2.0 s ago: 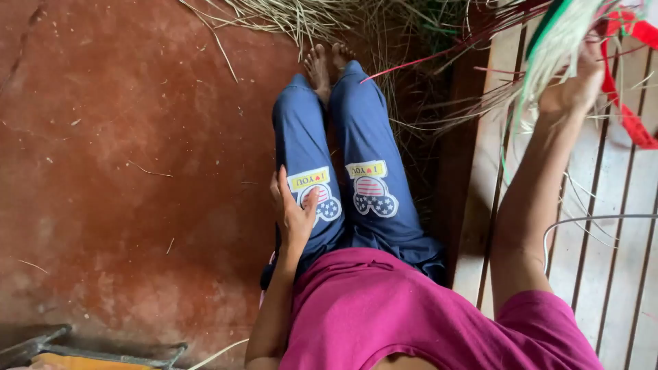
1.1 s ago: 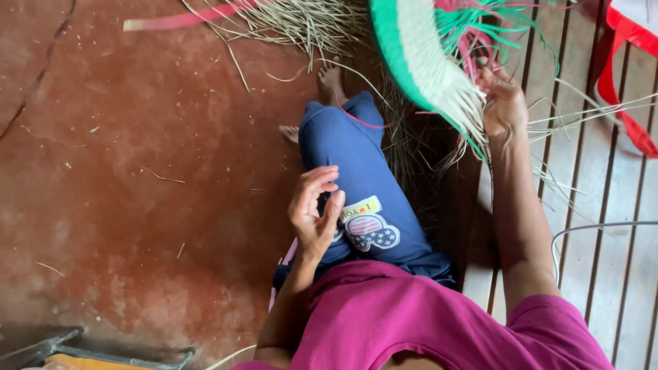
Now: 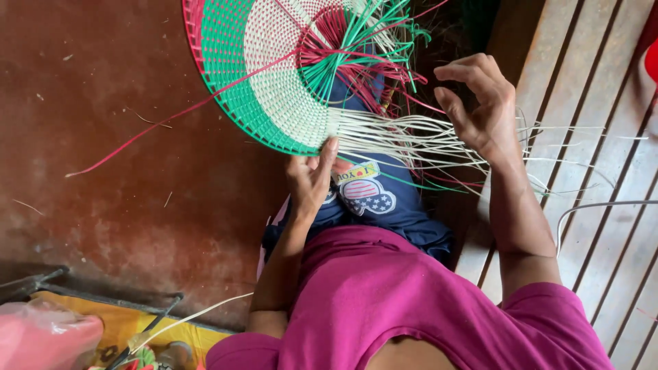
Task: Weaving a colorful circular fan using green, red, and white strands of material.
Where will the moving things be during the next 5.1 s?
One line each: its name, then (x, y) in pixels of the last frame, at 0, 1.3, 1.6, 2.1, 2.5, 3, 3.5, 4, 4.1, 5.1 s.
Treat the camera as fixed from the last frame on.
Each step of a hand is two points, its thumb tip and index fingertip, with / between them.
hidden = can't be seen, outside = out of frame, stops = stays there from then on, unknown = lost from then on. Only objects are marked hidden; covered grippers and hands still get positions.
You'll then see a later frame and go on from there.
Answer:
green, red and white woven circular fan: (298, 60) (370, 31) (365, 39) (342, 73) (347, 67) (330, 100) (332, 114) (357, 112) (357, 116) (410, 34)
left hand: (334, 148)/(330, 140) (354, 127)/(324, 89) (342, 138)/(341, 123) (280, 137)/(261, 112) (297, 152)/(284, 157) (381, 132)/(365, 86) (312, 69)/(245, 23) (286, 89)/(280, 77) (294, 105)/(285, 94) (372, 77)/(393, 70)
right hand: (435, 94)/(437, 74) (442, 79)/(445, 55) (439, 82)/(434, 70) (428, 107)/(421, 97) (430, 102)/(420, 94) (400, 145)/(398, 144) (407, 140)/(399, 134) (441, 119)/(437, 103) (444, 117)/(440, 100) outside

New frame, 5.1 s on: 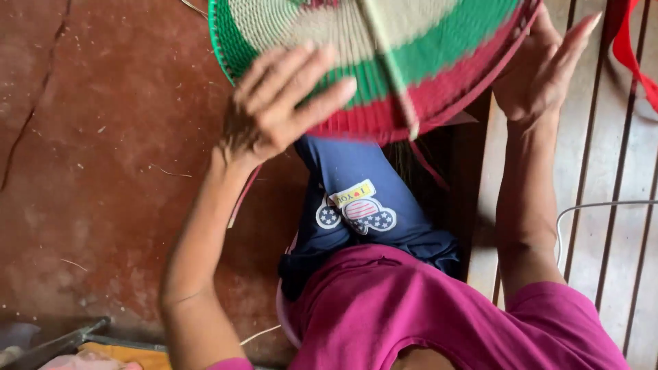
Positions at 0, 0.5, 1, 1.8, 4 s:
green, red and white woven circular fan: (370, 46) (341, 76) (309, 108) (274, 129) (239, 122)
left hand: (339, 89)/(352, 80) (268, 163)/(305, 126) (293, 177)/(292, 166) (284, 190)/(278, 176) (254, 178)/(237, 162)
right hand: (601, 35)/outside (461, 50)/(441, 44) (466, 77)/(462, 76) (367, 121)/(359, 119) (413, 134)/(416, 125)

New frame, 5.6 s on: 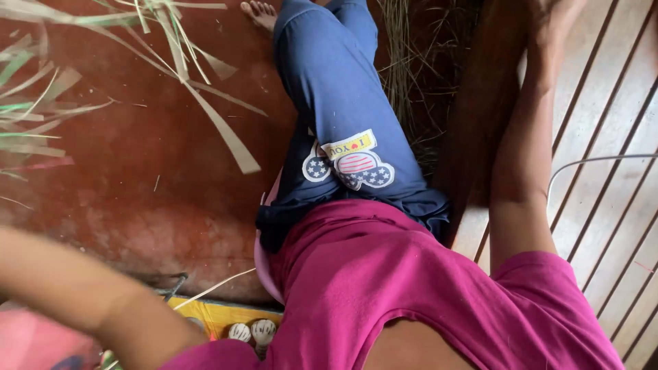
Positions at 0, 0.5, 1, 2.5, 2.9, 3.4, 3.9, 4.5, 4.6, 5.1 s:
green, red and white woven circular fan: hidden (342, 35) (289, 58) (275, 55) (275, 52) (277, 53) (278, 55) (280, 54) (279, 54) (245, 61)

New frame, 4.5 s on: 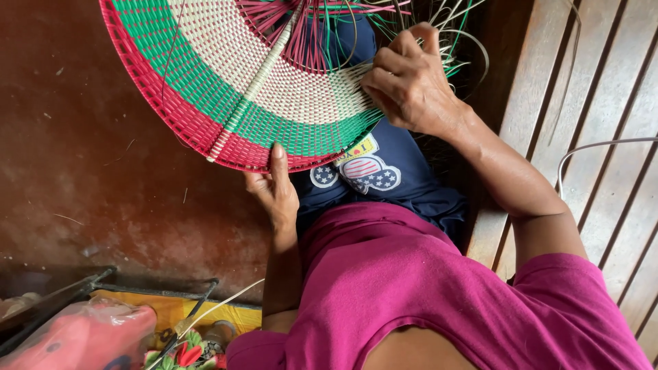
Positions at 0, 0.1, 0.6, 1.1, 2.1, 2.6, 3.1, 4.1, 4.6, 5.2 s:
green, red and white woven circular fan: (262, 70) (262, 70) (232, 79) (236, 78) (208, 78) (223, 70) (243, 71) (241, 72) (235, 75) (230, 75)
left hand: (277, 152)/(268, 141) (274, 152)/(268, 142) (254, 160)/(229, 150) (257, 155)/(242, 141) (231, 158)/(210, 142) (247, 149)/(236, 138) (264, 151)/(255, 141) (257, 151)/(246, 141) (251, 149)/(237, 137) (248, 150)/(236, 139)
right hand: (366, 79)/(367, 82) (370, 74)/(371, 77) outside (378, 83)/(370, 74) unknown

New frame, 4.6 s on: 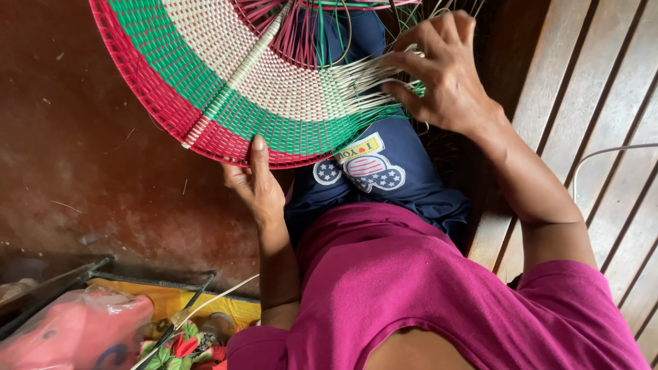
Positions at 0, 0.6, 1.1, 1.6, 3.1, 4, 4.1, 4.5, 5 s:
green, red and white woven circular fan: (245, 66) (240, 66) (238, 68) (225, 69) (237, 61) (237, 66) (238, 66) (231, 65) (227, 68)
left hand: (258, 143)/(245, 130) (256, 144)/(243, 132) (255, 146)/(239, 132) (244, 145)/(229, 131) (257, 142)/(248, 132) (259, 145)/(255, 143) (260, 144)/(256, 144) (254, 141)/(244, 132) (253, 142)/(244, 132)
right hand: (386, 82)/(381, 64) (364, 99)/(359, 91) (371, 77)/(368, 74) (430, 42)/(427, 21) (397, 52)/(393, 48) (366, 91)/(365, 89) (367, 84)/(366, 83) (387, 53)/(389, 39) (358, 91)/(359, 86)

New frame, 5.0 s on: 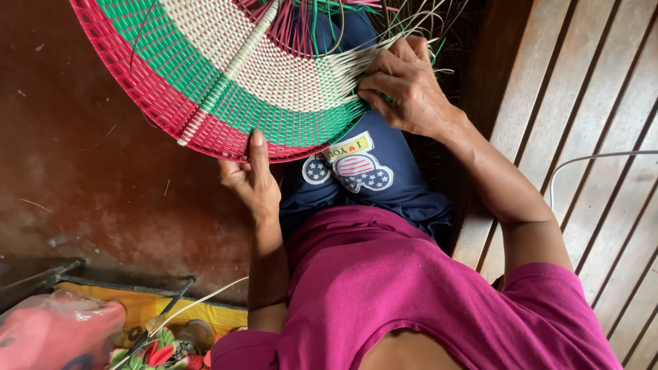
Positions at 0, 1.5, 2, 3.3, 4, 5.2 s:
green, red and white woven circular fan: (232, 64) (225, 63) (225, 60) (216, 65) (224, 65) (242, 45)
left hand: (255, 140)/(245, 129) (248, 138)/(235, 125) (251, 133)/(236, 119) (243, 133)/(230, 121) (248, 135)/(234, 122) (295, 137)/(290, 132)
right hand: (362, 95)/(363, 89) (441, 13)/(431, 3) (369, 97)/(364, 92) (417, 80)/(399, 48) (361, 92)/(358, 87) (358, 93)/(354, 84)

